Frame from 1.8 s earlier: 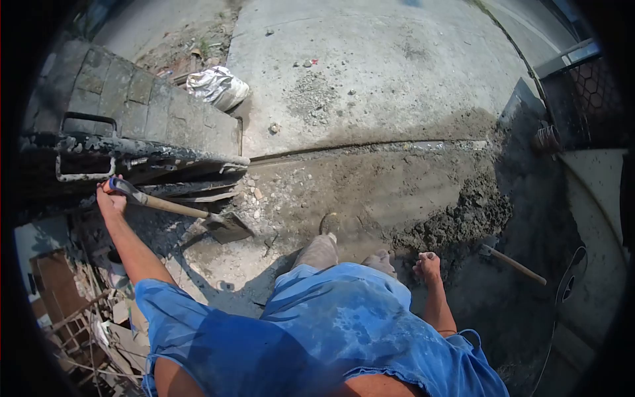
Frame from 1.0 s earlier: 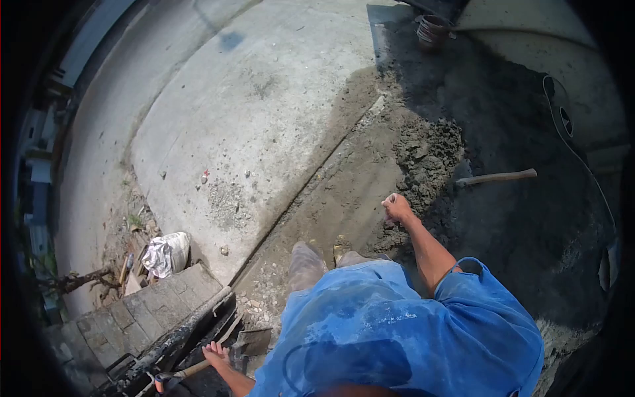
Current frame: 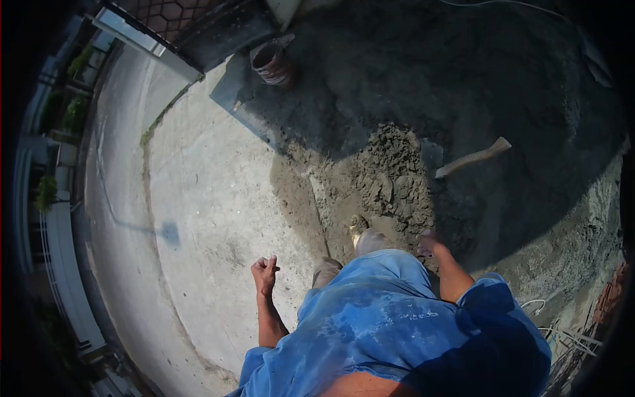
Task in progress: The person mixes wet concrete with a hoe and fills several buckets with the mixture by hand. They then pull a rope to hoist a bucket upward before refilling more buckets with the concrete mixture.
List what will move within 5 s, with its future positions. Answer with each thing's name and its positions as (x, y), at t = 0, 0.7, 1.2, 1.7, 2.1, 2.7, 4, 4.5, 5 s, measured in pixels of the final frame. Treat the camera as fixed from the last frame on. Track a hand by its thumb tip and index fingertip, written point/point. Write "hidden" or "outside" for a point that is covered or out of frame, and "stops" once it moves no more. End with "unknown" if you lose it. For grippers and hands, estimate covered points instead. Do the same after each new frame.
left hand: (274, 256)/(271, 268) (240, 158)/(239, 161) (263, 113)/(261, 116) (274, 107)/(270, 110) (274, 107)/(269, 111) (279, 99)/(273, 104) (278, 76)/(271, 86) (279, 90)/(274, 97) (278, 89)/(276, 96)
right hand: (417, 238)/(417, 239) (406, 211)/(409, 212) (334, 232)/(339, 232) (338, 237)/(343, 236) (346, 236)/(350, 234) (355, 230)/(355, 227) (391, 170)/(379, 182) (377, 200)/(376, 206) (393, 114)/(393, 122)

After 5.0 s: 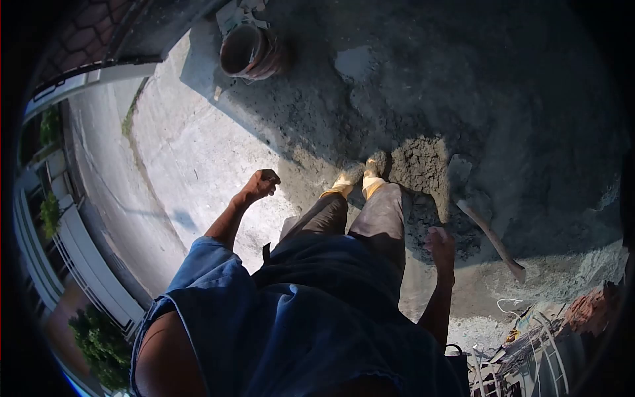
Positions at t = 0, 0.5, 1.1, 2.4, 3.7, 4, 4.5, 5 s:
cement-stained red bucket with wire handle: (244, 51) (244, 51) (244, 50) (238, 13) (396, 66) (401, 70) (473, 165) (420, 274)
cement-stained red bucket with wire handle: hidden hidden hidden (203, 78) (429, 54) (415, 56) (466, 111) (443, 245)
red bucket with whitish rim: hidden hidden hidden (214, 10) (248, 25) outside (462, 25) (537, 196)
left hand: (279, 178)/(279, 183) (274, 94)/(278, 104) (265, 38)/(259, 39) (181, 68)/(188, 70) (227, 36)/(232, 40) (233, 6)/(236, 10) (429, 0)/(432, 3) (533, 186)/(528, 189)
right hand: (432, 231)/(430, 232) (448, 138)/(443, 143) (396, 119)/(397, 125) (252, 7)/(256, 16) (448, 51)/(437, 45) (444, 69)/(435, 59) (480, 171)/(480, 165) (431, 283)/(434, 280)

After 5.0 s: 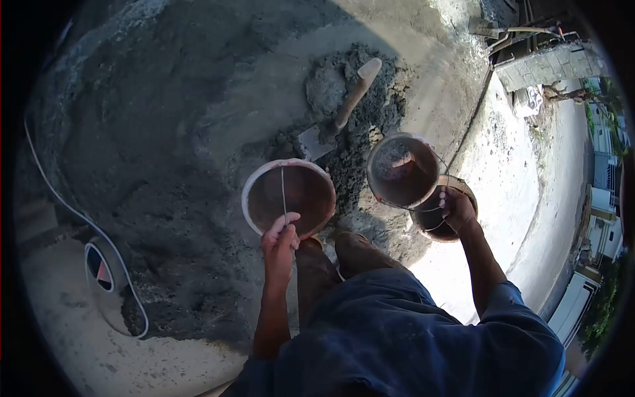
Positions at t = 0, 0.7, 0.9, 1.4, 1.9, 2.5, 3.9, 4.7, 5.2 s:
cement-stained red bucket with wire handle: (444, 209) (476, 195) (463, 170) (462, 148) (452, 140) (449, 141) (469, 91) stops
cement-stained red bucket with wire handle: (403, 171) (479, 150) (467, 140) (464, 126) (450, 116) (444, 111) stops
red bucket with whitish rim: (289, 200) (451, 110) (449, 101) (443, 83) (440, 77) stops
left hand: (291, 226)/(297, 218) (468, 114)/(470, 116) (462, 98)/(462, 98) (458, 73)/(456, 74) (426, 95)/(422, 98) (429, 116)/(426, 120) (432, 190)/(423, 191) (406, 239)/(389, 244) (381, 267)/(379, 255)
right hand: (448, 188)/(444, 189) (501, 166)/(499, 164) (481, 160)/(479, 157) (478, 140)/(476, 139) (465, 130)/(462, 129) (466, 139)/(463, 140) (469, 115)/(469, 114) (458, 199)/(453, 199) (372, 202)/(365, 193)

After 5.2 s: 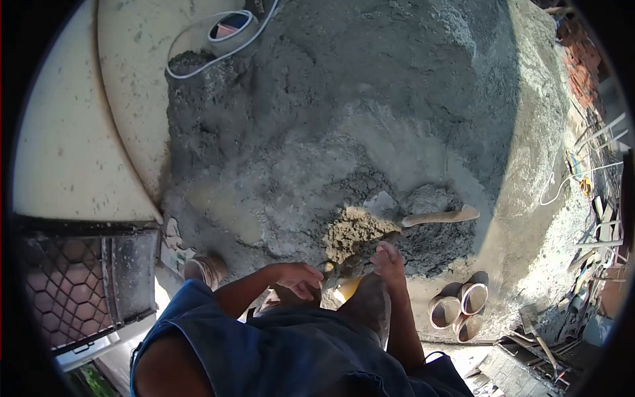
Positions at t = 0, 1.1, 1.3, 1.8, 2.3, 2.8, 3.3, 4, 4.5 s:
pink plastic pail: (227, 31) (227, 31) (227, 31) (227, 31) (230, 26) (229, 29) (242, 25) (232, 27) (222, 17)
right hand: (378, 249)/(379, 245) (344, 121)/(345, 127) (338, 133)/(341, 136) (301, 112)/(303, 116) (294, 101)/(298, 106) (281, 104)/(283, 109) (288, 119)/(291, 124) (283, 113)/(285, 119) (277, 106)/(281, 111)

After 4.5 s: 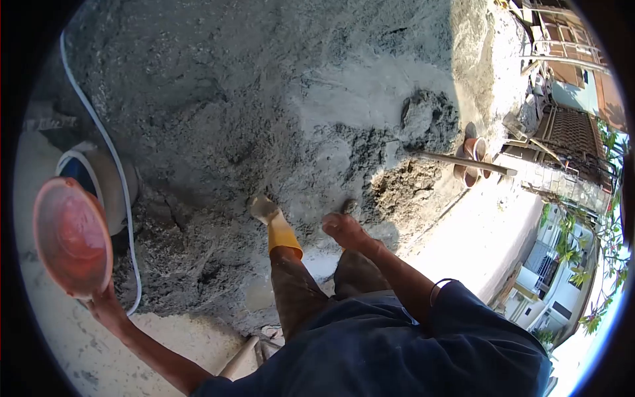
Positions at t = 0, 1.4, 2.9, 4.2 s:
pink plastic pail: (73, 238) (456, 204) (454, 205) (413, 251)
left hand: (92, 287)/(83, 279) (335, 246)/(323, 240) (357, 251)/(347, 248) (357, 259)/(347, 257)
right hand: (326, 228)/(326, 222) (466, 215)/(465, 214) (469, 209)/(466, 210) (432, 248)/(431, 243)

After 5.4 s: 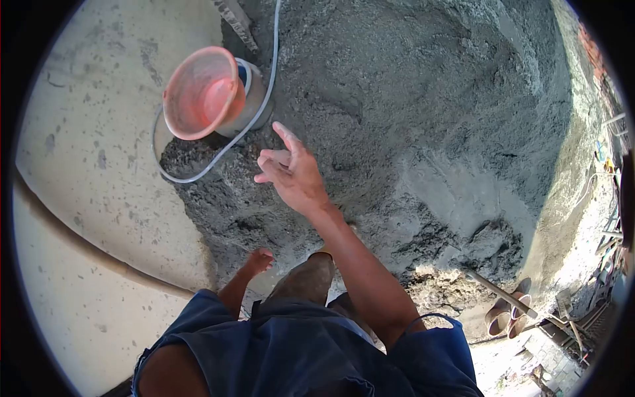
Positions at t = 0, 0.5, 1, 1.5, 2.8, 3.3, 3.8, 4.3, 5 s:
pink plastic pail: (204, 93) (280, 105) hidden hidden hidden hidden hidden hidden hidden
hoe with wooden handle: (498, 292) (498, 292) (498, 292) (446, 291) (476, 305) (462, 295) (469, 284) (486, 261) (479, 285)
left hand: (272, 257)/(272, 254) (332, 255)/(327, 251) (544, 292)/(539, 293) (442, 317)/(447, 303) (425, 310)/(426, 305) (397, 319)/(395, 312) (430, 319)/(430, 314) (449, 287)/(449, 279) (409, 324)/(407, 314)
right hand: (270, 159)/(284, 130) (416, 322)/(419, 320) (376, 355)/(374, 352) (457, 294)/(450, 284) (488, 300)/(485, 302) (458, 288)/(456, 289) (475, 276)/(471, 277) (508, 255)/(504, 256) (471, 281)/(467, 285)

